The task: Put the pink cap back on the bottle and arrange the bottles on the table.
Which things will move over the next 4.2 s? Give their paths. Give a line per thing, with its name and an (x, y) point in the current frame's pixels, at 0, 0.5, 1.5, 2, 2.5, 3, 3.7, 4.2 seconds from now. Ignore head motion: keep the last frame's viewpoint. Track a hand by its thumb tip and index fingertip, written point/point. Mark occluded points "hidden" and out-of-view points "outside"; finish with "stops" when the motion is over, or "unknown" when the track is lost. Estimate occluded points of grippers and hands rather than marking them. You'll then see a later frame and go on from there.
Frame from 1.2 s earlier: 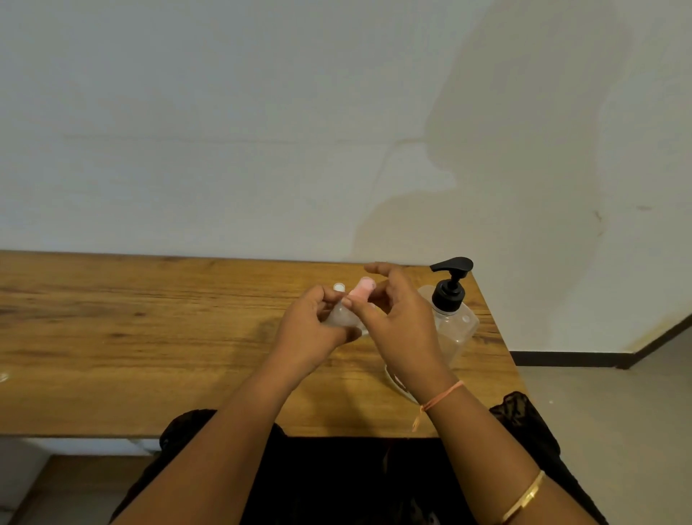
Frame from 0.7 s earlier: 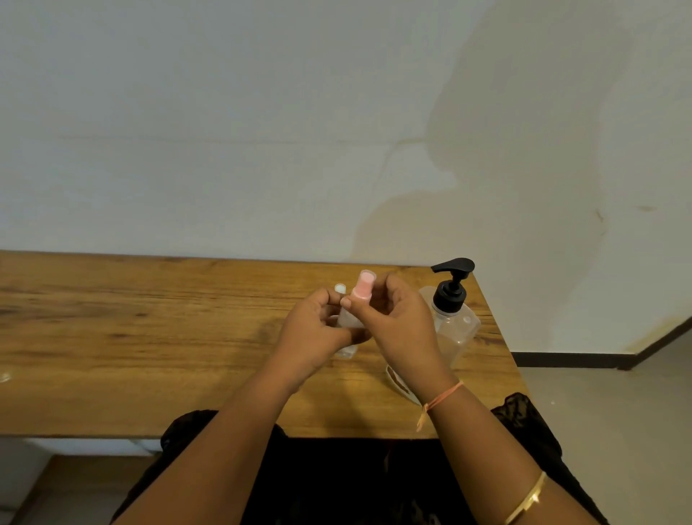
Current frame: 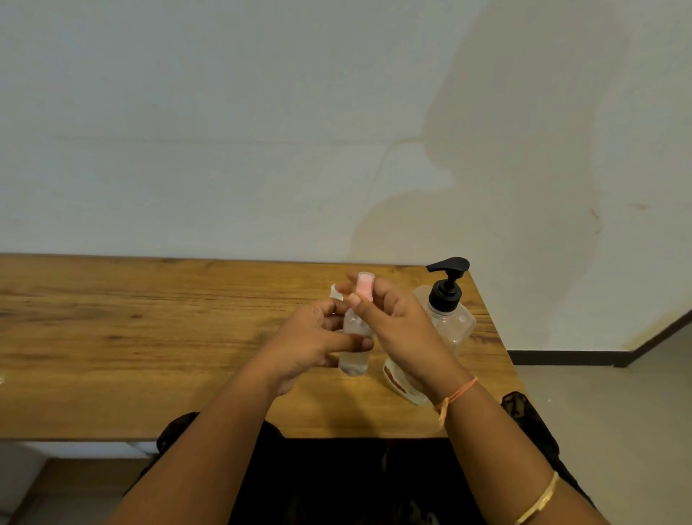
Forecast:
small clear spray bottle with pink cap: (357, 327) (353, 323) (348, 325) (334, 319) (299, 321) (299, 311) stops
left hand: (373, 342)/(368, 308) (372, 339)/(366, 305) (365, 341)/(365, 299) (346, 336)/(343, 304) (315, 331)/(302, 305) (314, 318)/(299, 296) (308, 330)/(270, 296) (332, 331)/(280, 298)
right hand: (348, 295)/(340, 280) (342, 295)/(335, 280) (343, 296)/(331, 287) (332, 293)/(322, 290) (335, 333)/(326, 322) (341, 338)/(336, 329) (336, 341)/(344, 321) (335, 333)/(375, 297)

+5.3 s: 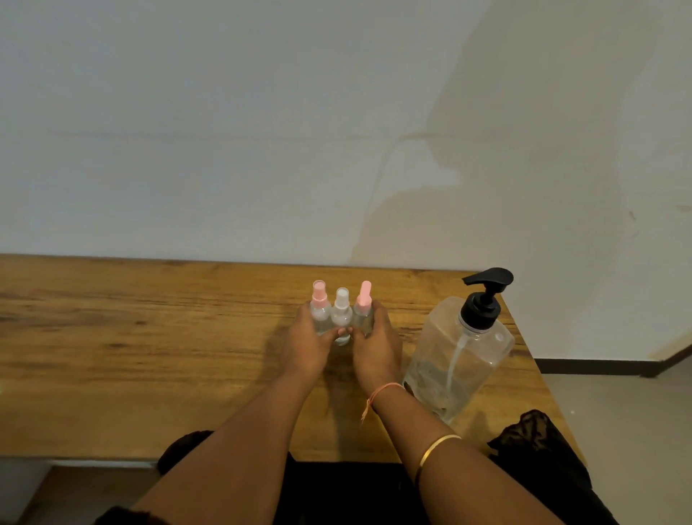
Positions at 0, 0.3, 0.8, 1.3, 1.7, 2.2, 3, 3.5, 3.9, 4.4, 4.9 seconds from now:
small clear spray bottle with pink cap: (320, 311) (322, 296) (321, 271) stops
small clear spray bottle with white cap: (342, 316) (342, 299) (340, 270) stops
small clear bottle with pink pump: (363, 312) (362, 296) (358, 269) stops
large clear bottle with black pump: (458, 352) (458, 352) (458, 352) (458, 352) (458, 352) (458, 352) (460, 351) (428, 321) (414, 290) (411, 277) (411, 277)
left hand: (347, 327)/(319, 306) (344, 309)/(319, 289) (342, 283)/(322, 271) (343, 277)/(324, 264) (334, 288)/(303, 263) (355, 336)/(348, 302) (460, 384)/(430, 320) (427, 345)/(403, 308) (405, 304)/(387, 282) (403, 293)/(389, 271) (409, 296)/(385, 267)
right hand: (355, 325)/(365, 296) (356, 311)/(363, 284) (353, 286)/(357, 259) (351, 279)/(361, 252) (353, 289)/(361, 263) (376, 344)/(366, 325) (454, 364)/(494, 334) (432, 327)/(455, 285) (421, 297)/(435, 254) (418, 285)/(429, 243) (417, 286)/(438, 244)

